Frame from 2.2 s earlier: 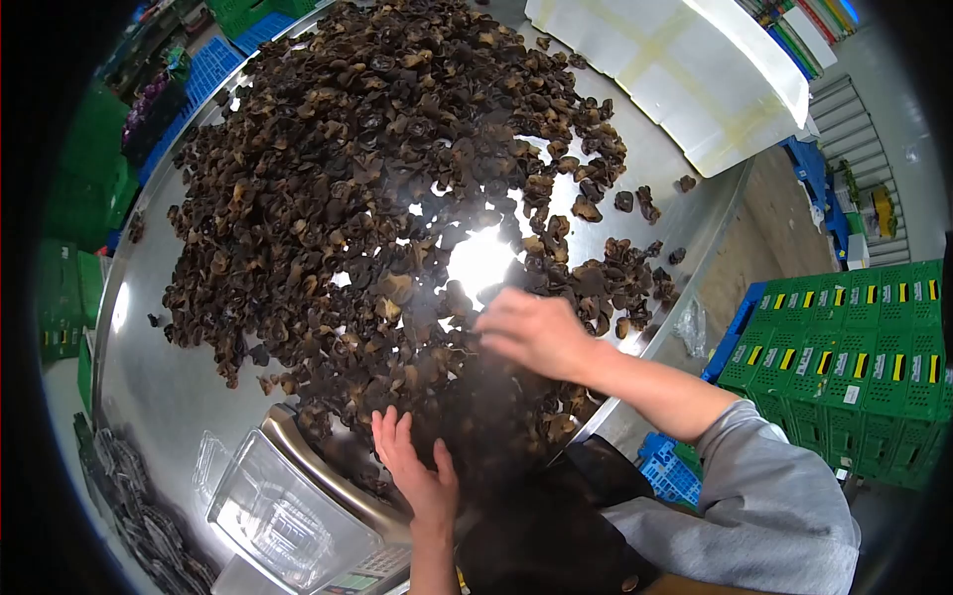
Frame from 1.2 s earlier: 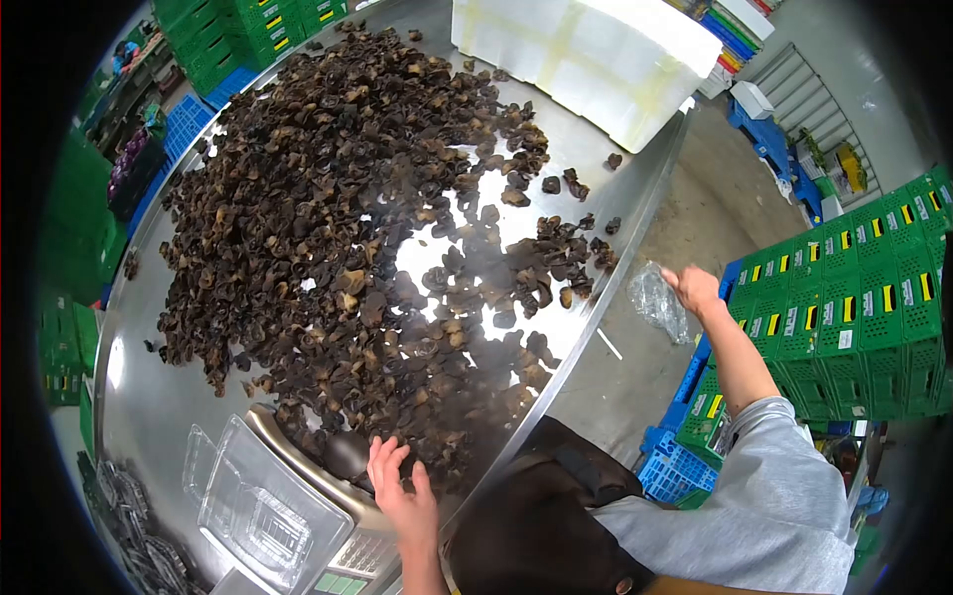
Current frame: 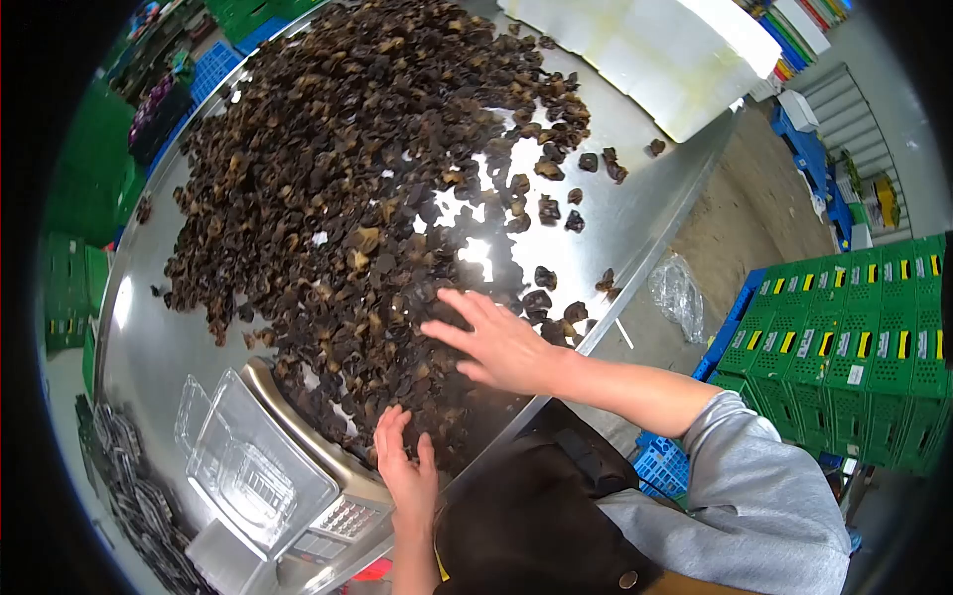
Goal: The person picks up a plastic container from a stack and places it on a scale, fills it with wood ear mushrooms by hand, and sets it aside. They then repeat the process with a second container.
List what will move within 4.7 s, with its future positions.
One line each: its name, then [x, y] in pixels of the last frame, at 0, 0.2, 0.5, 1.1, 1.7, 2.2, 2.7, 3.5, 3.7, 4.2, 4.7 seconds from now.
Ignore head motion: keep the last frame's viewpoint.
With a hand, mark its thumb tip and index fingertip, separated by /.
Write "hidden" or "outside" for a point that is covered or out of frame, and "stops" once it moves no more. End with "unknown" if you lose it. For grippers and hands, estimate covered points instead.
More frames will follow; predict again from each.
clear plastic clamshell container: [240, 461] [240, 461] [240, 461] [240, 461] [240, 461] [240, 461] [240, 461] [240, 461] [240, 461] [251, 465] [265, 484]
handful of wood ear mushrooms: hidden hidden [454, 377] [337, 436] [245, 508] [250, 508] [250, 508] [250, 508] [250, 508] [259, 495] [253, 499]
left hand: [420, 440]/[406, 416] [423, 440]/[391, 409] [452, 413]/[403, 367] [366, 455]/[306, 416] [268, 525]/[219, 498] [215, 545]/[193, 527] [274, 505]/[243, 480] [237, 547]/[213, 537] [239, 558]/[228, 545] [276, 524]/[266, 511] [255, 538]/[266, 525]
right hand: [467, 363]/[432, 322] [516, 338]/[493, 271] [490, 367]/[441, 317] [364, 453]/[315, 412] [268, 515]/[219, 495] [331, 408]/[311, 367] [322, 407]/[324, 401] [271, 476]/[255, 452] [259, 464]/[243, 441] [225, 460]/[217, 438] [266, 482]/[256, 451]

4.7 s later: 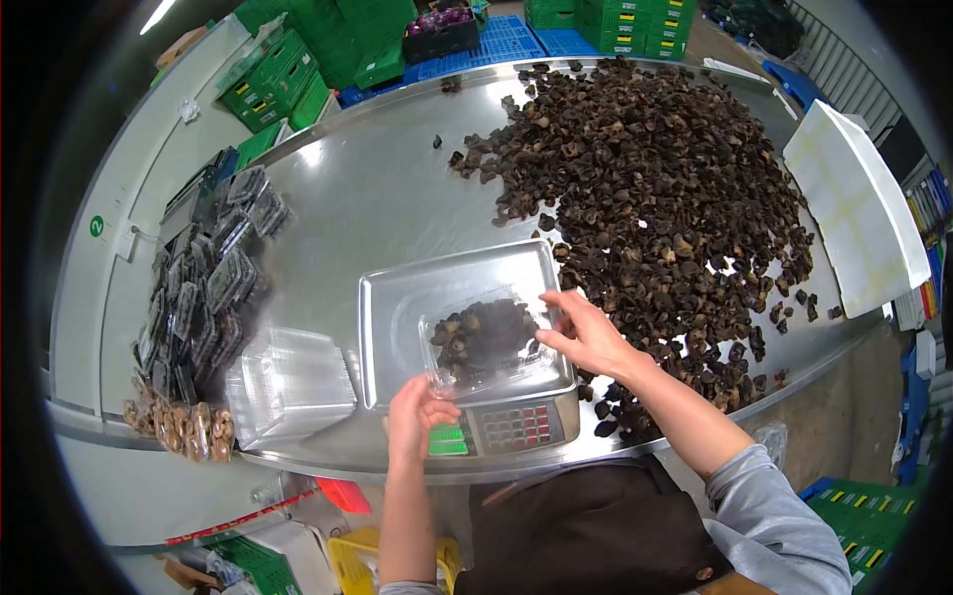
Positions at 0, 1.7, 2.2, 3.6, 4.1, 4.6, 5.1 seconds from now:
clear plastic clamshell container: hidden hidden hidden hidden [277, 357] [210, 360] [452, 309]
left hand: [416, 375]/[435, 375] [431, 382]/[432, 378] [441, 398]/[438, 396] [280, 381]/[281, 395] [274, 364]/[272, 381] [245, 380]/[250, 381] [570, 424]/[582, 379]
right hand: [542, 331]/[541, 306] [523, 269]/[522, 254] [549, 351]/[550, 327] [550, 414]/[540, 410] [574, 430]/[563, 426] [639, 414]/[632, 408] [731, 399]/[750, 368]

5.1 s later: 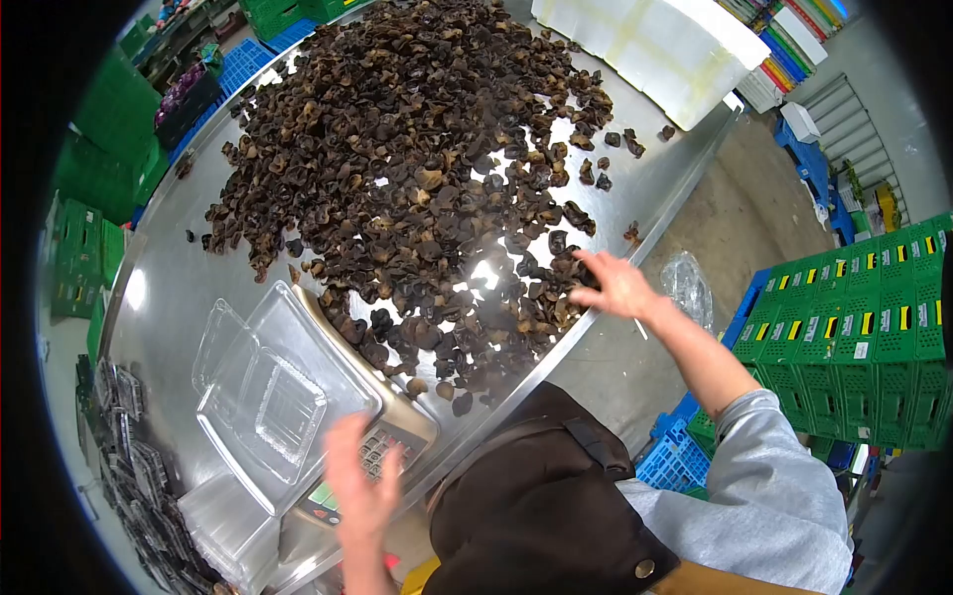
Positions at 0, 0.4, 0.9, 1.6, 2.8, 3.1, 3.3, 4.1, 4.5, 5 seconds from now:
handful of wood ear mushrooms: [551, 297] [476, 336] [282, 400] [253, 431] [253, 431] [253, 431] [253, 431] [238, 449] [225, 457] [192, 469]
left hand: [389, 451]/[357, 413] [474, 363]/[453, 311] [311, 420]/[260, 385] [251, 491]/[223, 478] [339, 457]/[322, 443] [324, 459]/[318, 454] [271, 471]/[258, 467] [283, 467]/[271, 463] [282, 470]/[261, 460] [245, 469]/[236, 456]
right hand: [575, 298]/[582, 252] [487, 365]/[466, 308] [317, 422]/[263, 378] [327, 362]/[321, 361] [287, 422]/[263, 401] [301, 412]/[275, 381] [310, 391]/[294, 368] [276, 435]/[264, 423] [274, 437]/[265, 430] [261, 453]/[241, 444]

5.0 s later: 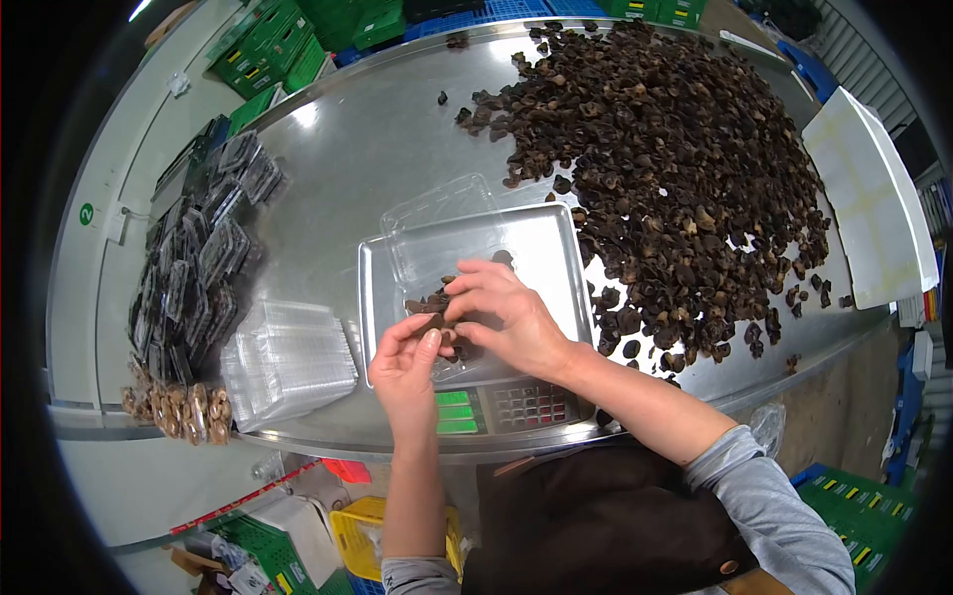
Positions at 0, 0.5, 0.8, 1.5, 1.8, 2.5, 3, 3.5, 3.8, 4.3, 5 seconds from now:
clear plastic clamshell container: [453, 277] [453, 277] [453, 277] [453, 277] [453, 277] [462, 280] [481, 320] [483, 322] [301, 294] hidden hidden
clear plastic clamshell container: hidden hidden hidden hidden hidden hidden hidden hidden hidden [274, 360] [202, 355]
handful of wood ear mushrooms: [454, 305] [454, 305] [454, 305] [454, 305] [454, 305] [454, 305] [478, 321] [443, 337] [233, 317] hidden hidden
left hand: [431, 335]/[426, 315] [427, 338]/[429, 328] [442, 338]/[450, 342] [395, 362]/[407, 367] [374, 361]/[372, 348] [433, 350]/[401, 321] [416, 363]/[430, 361] [438, 383]/[437, 381] [246, 374]/[254, 378] [291, 346]/[270, 350] [261, 359]/[259, 354]
right hand: [466, 332]/[455, 309] [474, 349]/[463, 310] [478, 362]/[466, 326] [526, 361]/[524, 358] [519, 317]/[522, 295] [505, 277]/[503, 247] [536, 270]/[533, 254] [555, 333]/[548, 315] [540, 338]/[531, 320] [550, 392]/[542, 388] [565, 416]/[553, 409]

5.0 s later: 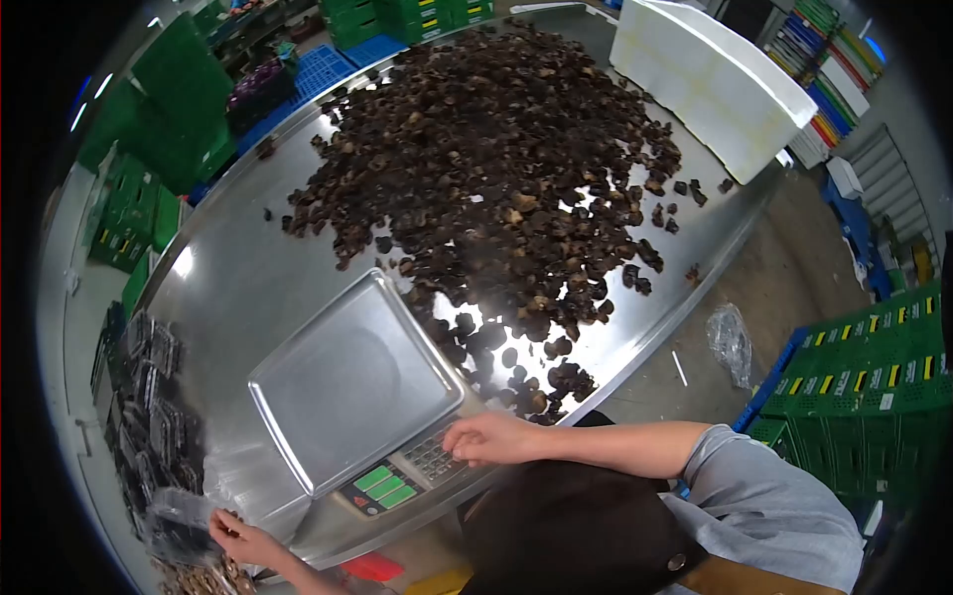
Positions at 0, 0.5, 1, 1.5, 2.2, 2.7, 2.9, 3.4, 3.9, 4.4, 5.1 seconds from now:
clear plastic clamshell container: [185, 524] [329, 380] stops
handful of wood ear mushrooms: hidden hidden [581, 313] [589, 314] [466, 335] [329, 409] [321, 414] [345, 403] stops
left hand: [222, 509]/[220, 505] [441, 410]/[421, 376] [584, 356]/[583, 317] [563, 348]/[539, 286] [481, 351]/[440, 310] [347, 447]/[315, 417] [339, 448]/[311, 425] [331, 452]/[314, 438] [298, 450]/[276, 435] [297, 434]/[293, 411] [324, 437]/[323, 440]
right hand: [458, 453]/[449, 450] [530, 269]/[520, 241] [591, 333]/[585, 309] [618, 303]/[609, 244] [488, 344]/[452, 307] [370, 421]/[338, 401] [358, 418]/[336, 397] [331, 383]/[334, 384] [341, 399]/[322, 378] [374, 391]/[353, 379] [360, 402]/[341, 386]

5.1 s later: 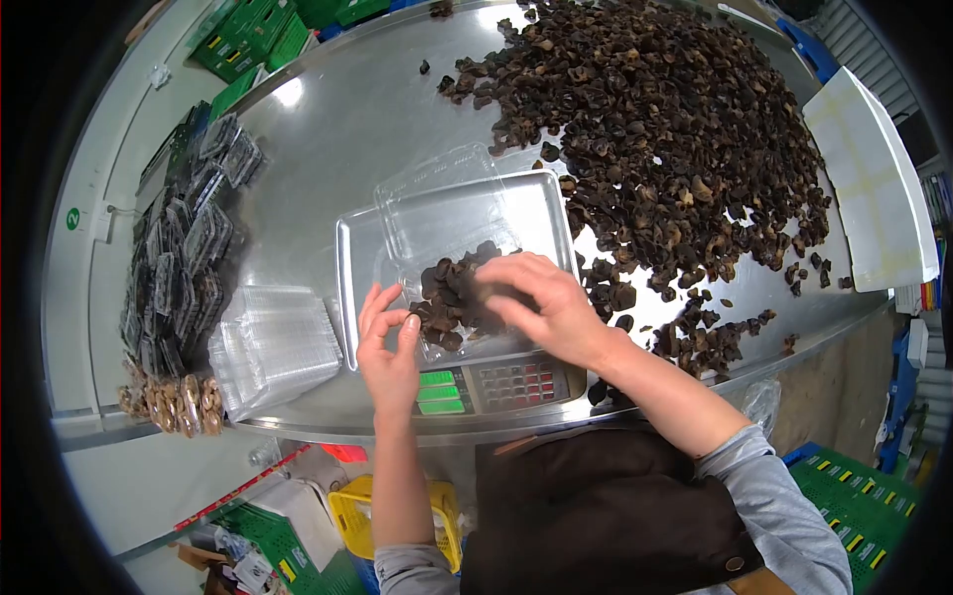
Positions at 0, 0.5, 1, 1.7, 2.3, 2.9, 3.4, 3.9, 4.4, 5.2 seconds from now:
clear plastic clamshell container: [451, 260] [451, 260] [451, 260] [451, 260] [451, 260] [451, 260] [460, 264] [479, 298] [126, 283] hidden
handful of wood ear mushrooms: [460, 297] [460, 297] [460, 297] [460, 297] [460, 297] [460, 297] [460, 297] [437, 312] [106, 304] hidden
left hand: [416, 319]/[413, 322] [433, 325]/[437, 326] [335, 363]/[340, 358] [415, 323]/[399, 310] [421, 341]/[387, 305] [430, 346]/[399, 324] [395, 349]/[413, 344] [435, 358]/[430, 352] [146, 341]/[159, 330] [252, 341]/[257, 359]
right hand: [497, 303]/[484, 276] [473, 354]/[459, 318] [633, 230]/[631, 215] [565, 247]/[557, 229] [615, 220]/[620, 201] [470, 308]/[463, 288] [508, 173]/[500, 169] [557, 309]/[549, 282] [539, 319]/[528, 301] [524, 423]/[513, 414]

